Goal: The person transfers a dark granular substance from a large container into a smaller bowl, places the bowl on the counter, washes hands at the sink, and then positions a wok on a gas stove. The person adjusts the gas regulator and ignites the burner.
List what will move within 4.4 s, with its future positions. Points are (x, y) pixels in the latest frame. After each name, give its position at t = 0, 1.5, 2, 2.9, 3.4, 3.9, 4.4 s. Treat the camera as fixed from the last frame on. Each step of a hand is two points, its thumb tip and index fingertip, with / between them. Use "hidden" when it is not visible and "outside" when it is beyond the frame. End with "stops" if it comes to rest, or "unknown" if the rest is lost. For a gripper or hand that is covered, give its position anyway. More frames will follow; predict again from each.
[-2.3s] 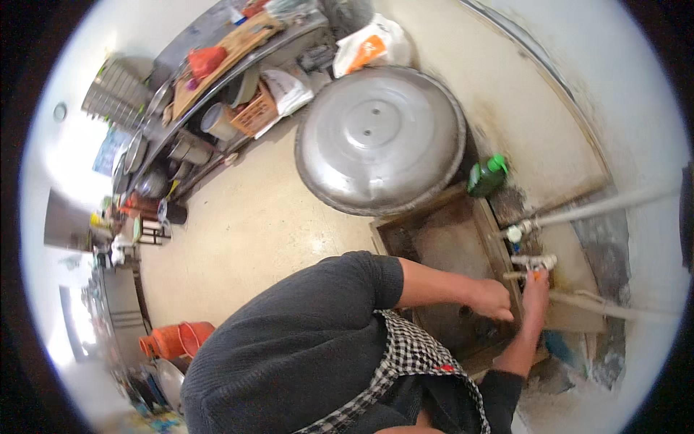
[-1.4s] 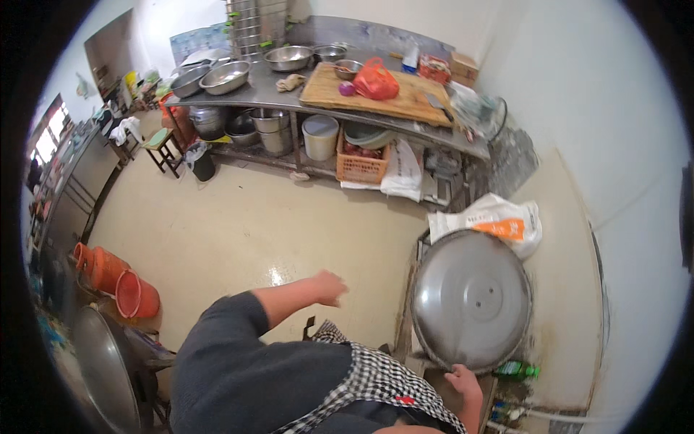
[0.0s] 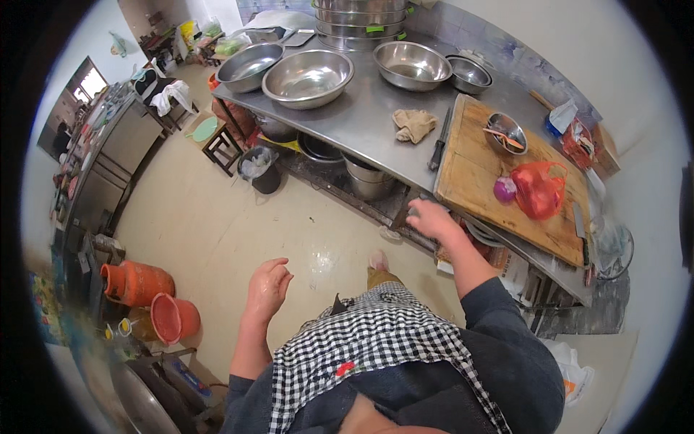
steel basin with dull bottom: (412, 66) (410, 65) (396, 90) (372, 100) (361, 93) stops
beige cloth: (413, 125) (413, 125) (413, 125) (441, 123) (378, 64) (378, 64) hidden
left hand: (288, 277)/(281, 279) (340, 138)/(339, 141) (341, 122)/(341, 132) (353, 148)/(355, 150) (307, 168)/(306, 170) (211, 247)/(215, 253) (173, 245)/(177, 246)
right hand: (409, 218)/(412, 205) (419, 91)/(416, 99) (430, 121)/(430, 126) (441, 122)/(441, 115) (383, 67)/(381, 61) (238, 139)/(234, 134) (191, 143)/(191, 141)

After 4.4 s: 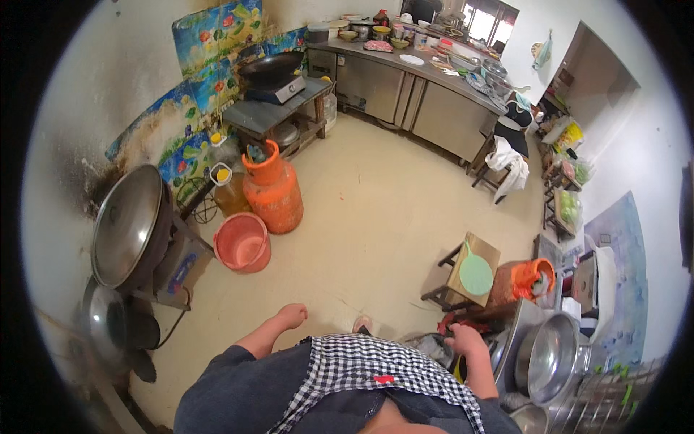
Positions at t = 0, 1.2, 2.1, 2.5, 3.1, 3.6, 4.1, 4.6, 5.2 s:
black two-handled wok: (271, 68) (271, 68) (271, 68) (272, 74) (271, 72) (276, 68) (278, 66) (248, 72) (266, 66)
left hand: (304, 315)/(306, 317) (300, 138)/(301, 141) (230, 79)/(228, 84) (230, 84)/(231, 87) (233, 87)/(234, 88) (240, 88)/(241, 90) (250, 101)/(249, 103) (259, 124)/(255, 125) (247, 110)/(244, 111)
right hand: (445, 340)/(451, 328) (411, 155)/(414, 158) (320, 51)/(320, 53) (300, 54)/(300, 57) (301, 53)/(299, 53) (298, 43)/(297, 44) (281, 31)/(279, 33) (218, 40)/(215, 43) (267, 27)/(267, 30)

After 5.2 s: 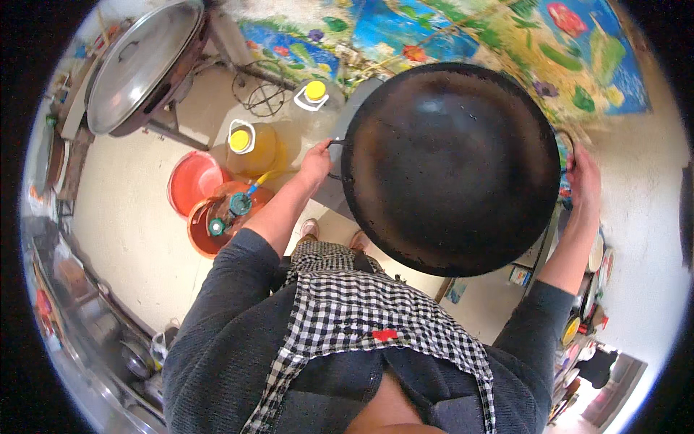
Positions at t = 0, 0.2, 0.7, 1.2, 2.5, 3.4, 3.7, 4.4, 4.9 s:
black two-handled wok: (451, 169) (497, 215) (506, 233) (468, 169) (470, 166) (444, 165) (441, 166) (443, 173) (450, 170)
left hand: (327, 154)/(335, 142) (397, 165)/(402, 157) (445, 170)/(445, 168) (393, 100)/(393, 104) (399, 97)/(398, 103) (384, 157)/(384, 158) (384, 154)/(383, 155) (387, 157)/(385, 160) (393, 156)/(391, 158)
right hand: (578, 146)/(571, 144) (596, 229)/(593, 225) (576, 266)/(575, 265) (530, 214)/(530, 209) (530, 211)/(531, 206) (459, 224)/(457, 222) (451, 230)/(450, 228) (454, 237)/(453, 234) (456, 236)/(456, 232)

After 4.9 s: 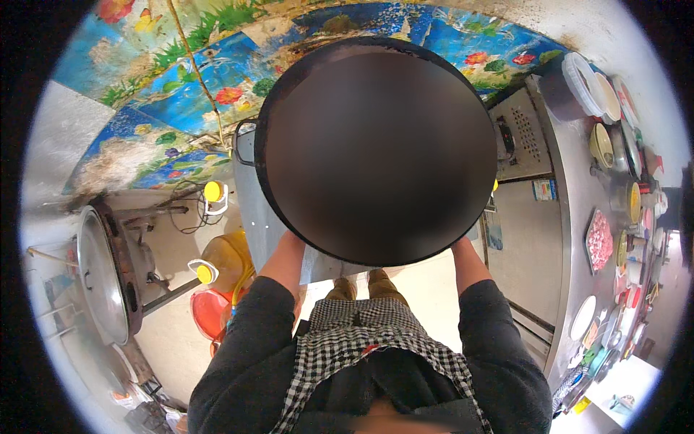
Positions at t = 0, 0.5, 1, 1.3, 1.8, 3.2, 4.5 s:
left hand: (306, 196)/(312, 193) (246, 138)/(248, 140) (288, 289)/(287, 288) (313, 331)/(314, 330) (333, 378)/(334, 375) (394, 343)/(389, 339) (245, 341)/(234, 336)
right hand: (439, 207)/(438, 201) (520, 164)/(518, 156) (455, 250)/(456, 249) (403, 251)/(407, 251) (381, 228)/(392, 223) (387, 219)/(386, 210) (384, 293)/(391, 290)

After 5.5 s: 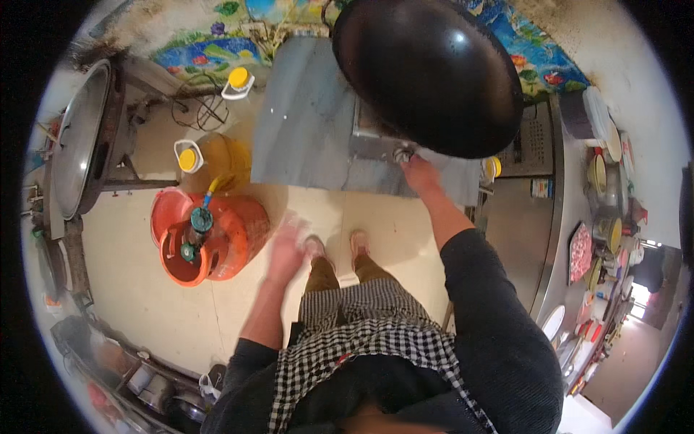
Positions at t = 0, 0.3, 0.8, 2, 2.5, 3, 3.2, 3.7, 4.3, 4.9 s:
left hand: (294, 245)/(290, 229) (346, 272)/(349, 255) (342, 262)/(341, 243) (351, 268)/(350, 248) (354, 272)/(353, 254) (342, 275)/(341, 257) (347, 271)/(346, 253) (346, 275)/(344, 257) (344, 281)/(341, 263) (338, 283)/(334, 266)
right hand: (403, 165)/(410, 167) (398, 165)/(400, 160) (394, 167)/(396, 160) (402, 160)/(404, 157) (399, 158)/(404, 154) (401, 159)/(405, 159) (404, 160)/(404, 156) (404, 160)/(408, 158) (405, 157)/(408, 154) (410, 153)/(414, 154)

